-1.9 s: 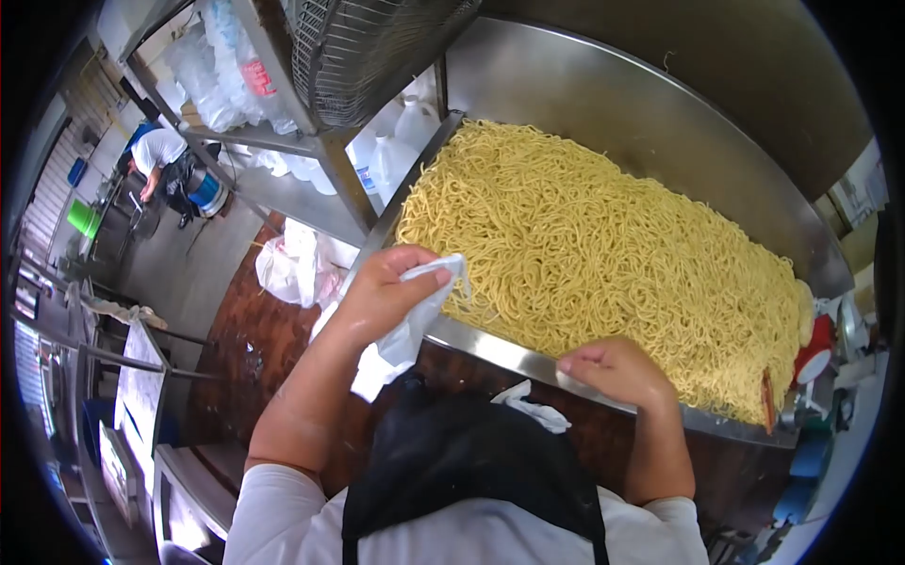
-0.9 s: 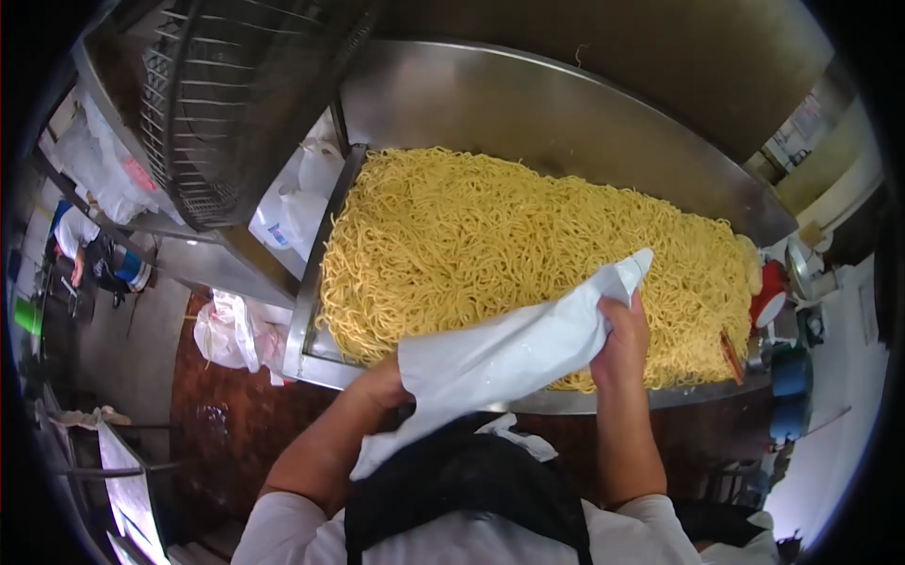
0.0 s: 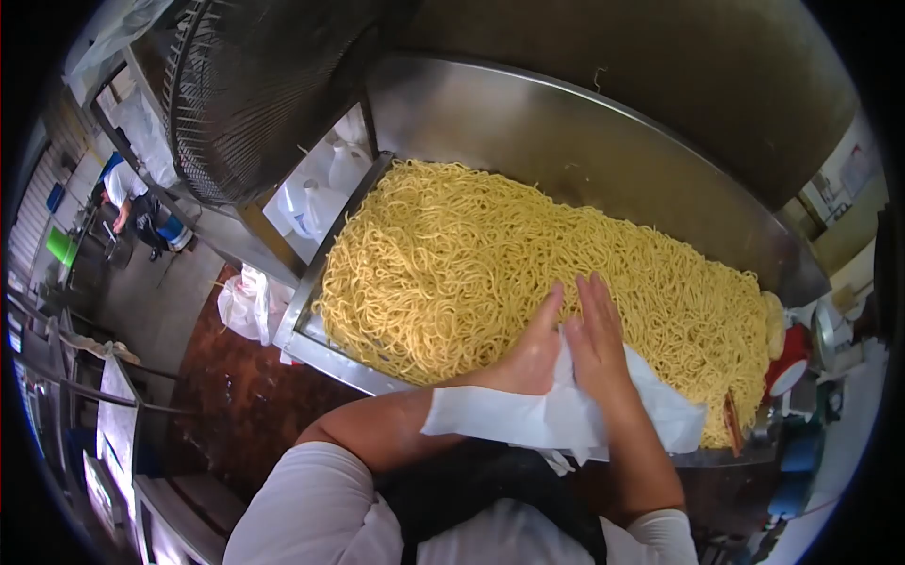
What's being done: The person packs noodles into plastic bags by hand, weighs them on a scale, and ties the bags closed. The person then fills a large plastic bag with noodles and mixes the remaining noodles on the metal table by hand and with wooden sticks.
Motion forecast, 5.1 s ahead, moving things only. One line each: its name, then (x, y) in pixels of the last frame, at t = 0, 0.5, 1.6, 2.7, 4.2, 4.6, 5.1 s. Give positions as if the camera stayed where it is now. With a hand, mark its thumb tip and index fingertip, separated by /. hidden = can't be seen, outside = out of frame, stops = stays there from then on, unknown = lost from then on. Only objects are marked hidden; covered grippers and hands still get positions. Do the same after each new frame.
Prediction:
white plastic bag: (566, 410) (532, 376) (540, 375) (591, 381) (461, 397) (460, 397) (477, 379)
bunch of yellow noodles: hidden hidden hidden (449, 300) (380, 313) (434, 311) (464, 291)
left hand: (564, 286)/(623, 332) (481, 287)/(520, 296) (433, 344)/(443, 340) (478, 355)/(499, 368) (379, 340)/(400, 339) (372, 314)/(395, 312) (411, 279)/(421, 281)
right hand: (562, 328)/(577, 287) (493, 312)/(505, 283) (647, 314)/(644, 301) (466, 290)/(466, 267) (382, 313)/(380, 305) (415, 268)/(418, 244) (462, 340)/(453, 330)

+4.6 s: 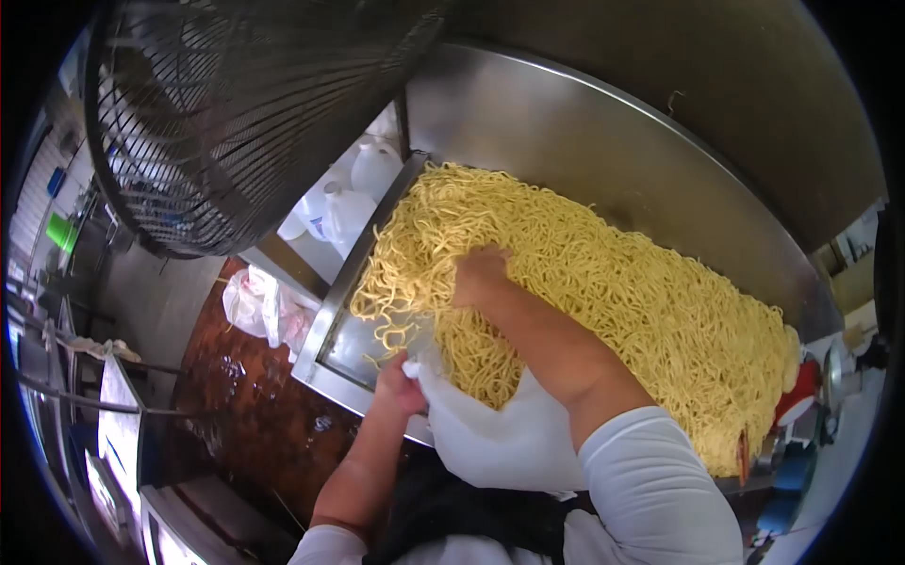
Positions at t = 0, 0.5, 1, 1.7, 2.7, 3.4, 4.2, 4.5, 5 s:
white plastic bag: (502, 438) (520, 420) (531, 432) (460, 435) (473, 401) (464, 461) (443, 456) (492, 451) (436, 396)
bunch of yellow noodles: (478, 346) (528, 343) (525, 352) (474, 374) hidden (478, 396) (443, 405) (499, 432) (485, 414)
left hand: (408, 346)/(433, 344) (454, 310)/(464, 310) (491, 286)/(493, 286) (358, 377)/(345, 376) (532, 359)/(516, 341) (384, 441)/(401, 388) (396, 425)/(388, 392) (536, 398)/(539, 368) (508, 396)/(494, 335)
right hand: (458, 297)/(461, 268) (526, 404)/(510, 384) (512, 377)/(491, 356) (496, 324)/(484, 303) (487, 428)/(476, 408) (576, 272)/(574, 267) (500, 385)/(486, 360) (493, 393)/(494, 371) (382, 402)/(362, 391)

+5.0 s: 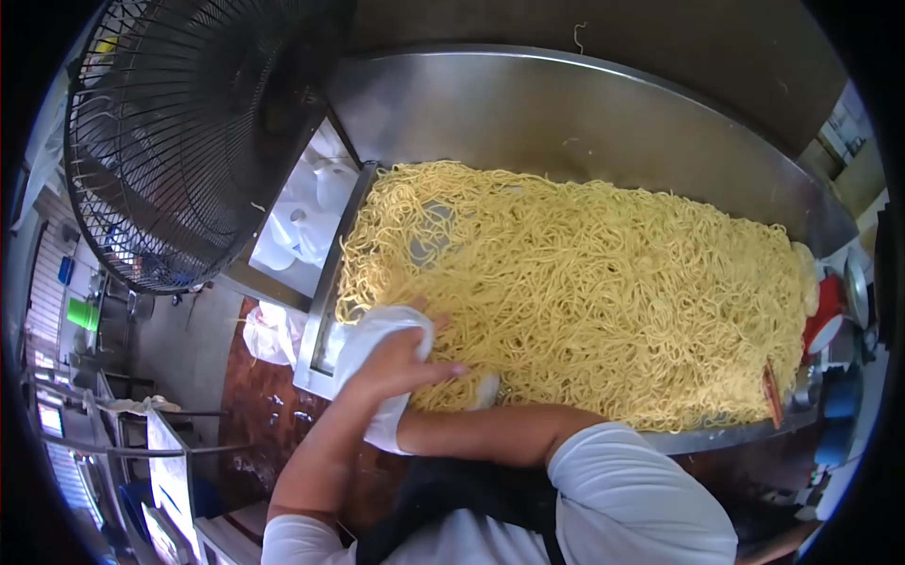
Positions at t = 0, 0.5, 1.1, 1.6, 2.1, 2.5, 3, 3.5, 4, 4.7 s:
white plastic bag: (385, 374) (423, 405) (418, 421) (412, 422) (410, 419) (408, 420) (392, 427) (376, 354) (405, 361) (398, 393)
bunch of yellow noodles: (445, 388) (450, 364) (433, 353) (422, 362) (413, 369) (396, 372) (434, 343) (456, 374) (478, 345) (428, 348)
left hand: (450, 366)/(434, 311) (434, 319)/(436, 279) (367, 406)/(391, 362) (349, 400)/(348, 385) (356, 406)/(347, 391) (343, 383)/(332, 358) (313, 327)/(371, 298) (491, 362)/(492, 327) (470, 305)/(476, 277) (346, 379)/(348, 348)
right hand: (354, 389)/(339, 383) (455, 395)/(435, 373) (516, 162)/(513, 163) (641, 147)/(629, 146) (537, 225)/(537, 197) (415, 345)/(439, 327) (340, 368)/(328, 338) (374, 416)/(366, 399) (456, 419)/(435, 397) (565, 278)/(571, 269)

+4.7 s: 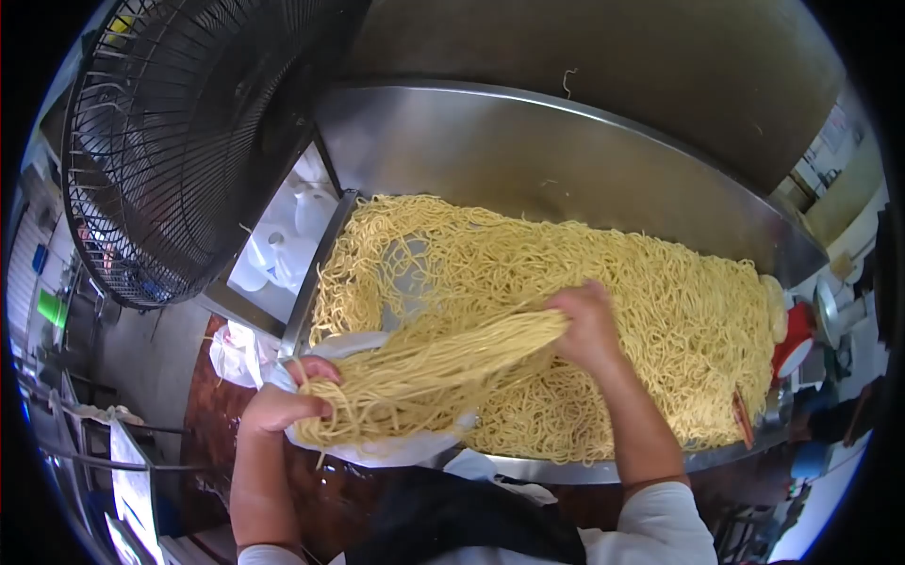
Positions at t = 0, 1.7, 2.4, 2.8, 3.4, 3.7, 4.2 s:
white plastic bag: (379, 424) (336, 367) (370, 415) (407, 421) (395, 417) (391, 412) (386, 411)
bunch of yellow noodles: (410, 381) (407, 367) (380, 405) (425, 411) (407, 402) (392, 407) (382, 407)
left hand: (327, 409)/(329, 378) (388, 483)/(378, 374) (224, 444)/(271, 404) (359, 460)/(406, 385) (346, 392)/(347, 362) (317, 410)/(308, 392) (300, 416)/(296, 407)
right hand: (542, 316)/(549, 308) (305, 423)/(300, 397) (421, 352)/(428, 350) (490, 401)/(489, 383) (520, 364)/(510, 341) (615, 254)/(611, 241) (640, 273)/(640, 255)

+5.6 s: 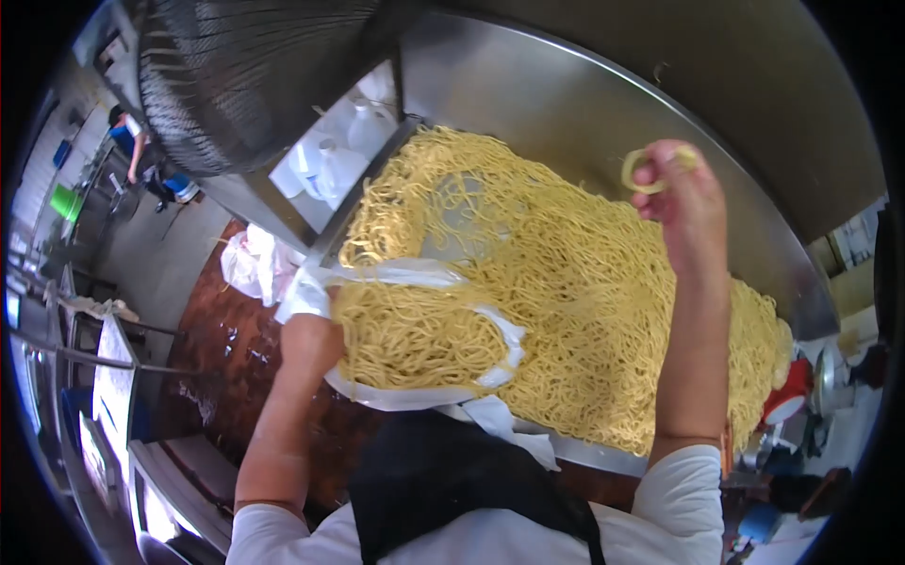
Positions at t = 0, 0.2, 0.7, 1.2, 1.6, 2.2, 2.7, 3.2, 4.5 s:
white plastic bag: (413, 339) (420, 336) (377, 341) (407, 340) (432, 335) (415, 323) (409, 321) (434, 343) (411, 338)
bunch of yellow noodles: (417, 336) (425, 339) (400, 346) (407, 336) (446, 314) (422, 324) (415, 320) (456, 332) (401, 340)
left hand: (334, 321)/(338, 291) (358, 337)/(358, 313) (370, 316)/(369, 289) (341, 316)/(347, 283) (388, 241)/(401, 213) (256, 257)/(289, 222) (274, 256)/(306, 218) (439, 371)/(446, 287) (367, 350)/(360, 328)
right hand: (654, 151)/(638, 155) (453, 190)/(453, 183) (329, 248)/(334, 221) (486, 324)/(490, 308) (439, 408)/(479, 315) (518, 358)/(521, 312) (491, 371)/(510, 315) (503, 315)/(495, 290) (517, 207)/(517, 206)

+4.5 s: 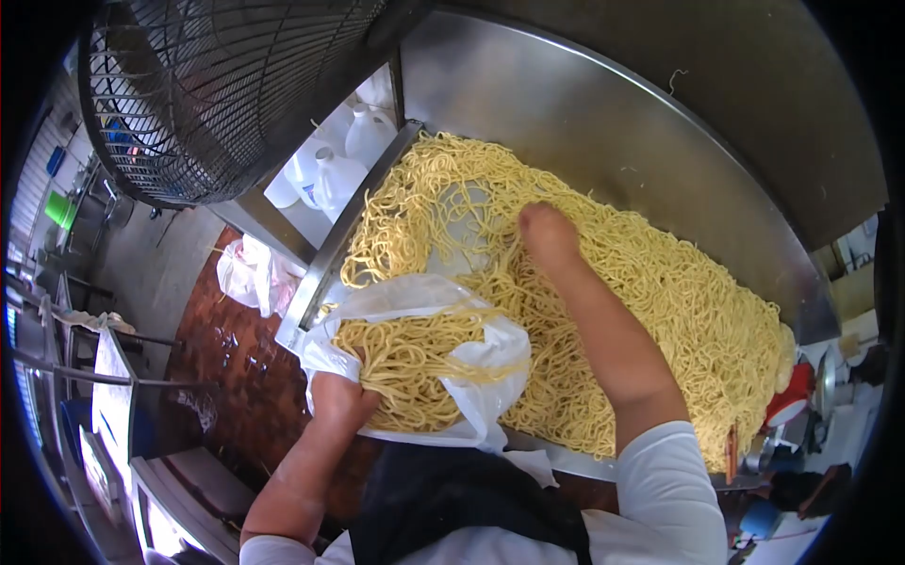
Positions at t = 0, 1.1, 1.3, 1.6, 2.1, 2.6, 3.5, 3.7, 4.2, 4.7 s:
white plastic bag: (421, 364) (416, 362) (408, 370) (393, 372) (388, 375) (415, 381) (415, 382) (402, 392) (412, 421) (415, 379)
bunch of yellow noodles: (410, 367) (413, 362) (411, 365) (408, 365) (398, 372) (391, 390) (409, 377) (401, 389) (406, 401) (403, 372)
left hand: (375, 379)/(367, 356) (376, 385)/(369, 354) (384, 388)/(372, 353) (388, 384)/(375, 351) (365, 386)/(360, 340) (299, 397)/(341, 369) (388, 361)/(367, 364) (386, 369)/(378, 345) (367, 392)/(385, 343) (332, 313)/(342, 326)
right hand: (528, 221)/(527, 220) (516, 99)/(512, 107) (459, 104)/(454, 117) (354, 209)/(353, 224) (339, 281)/(348, 275) (481, 365)/(481, 316) (518, 371)/(526, 369) (476, 358)/(485, 365) (341, 340)/(345, 343) (475, 413)/(475, 393)

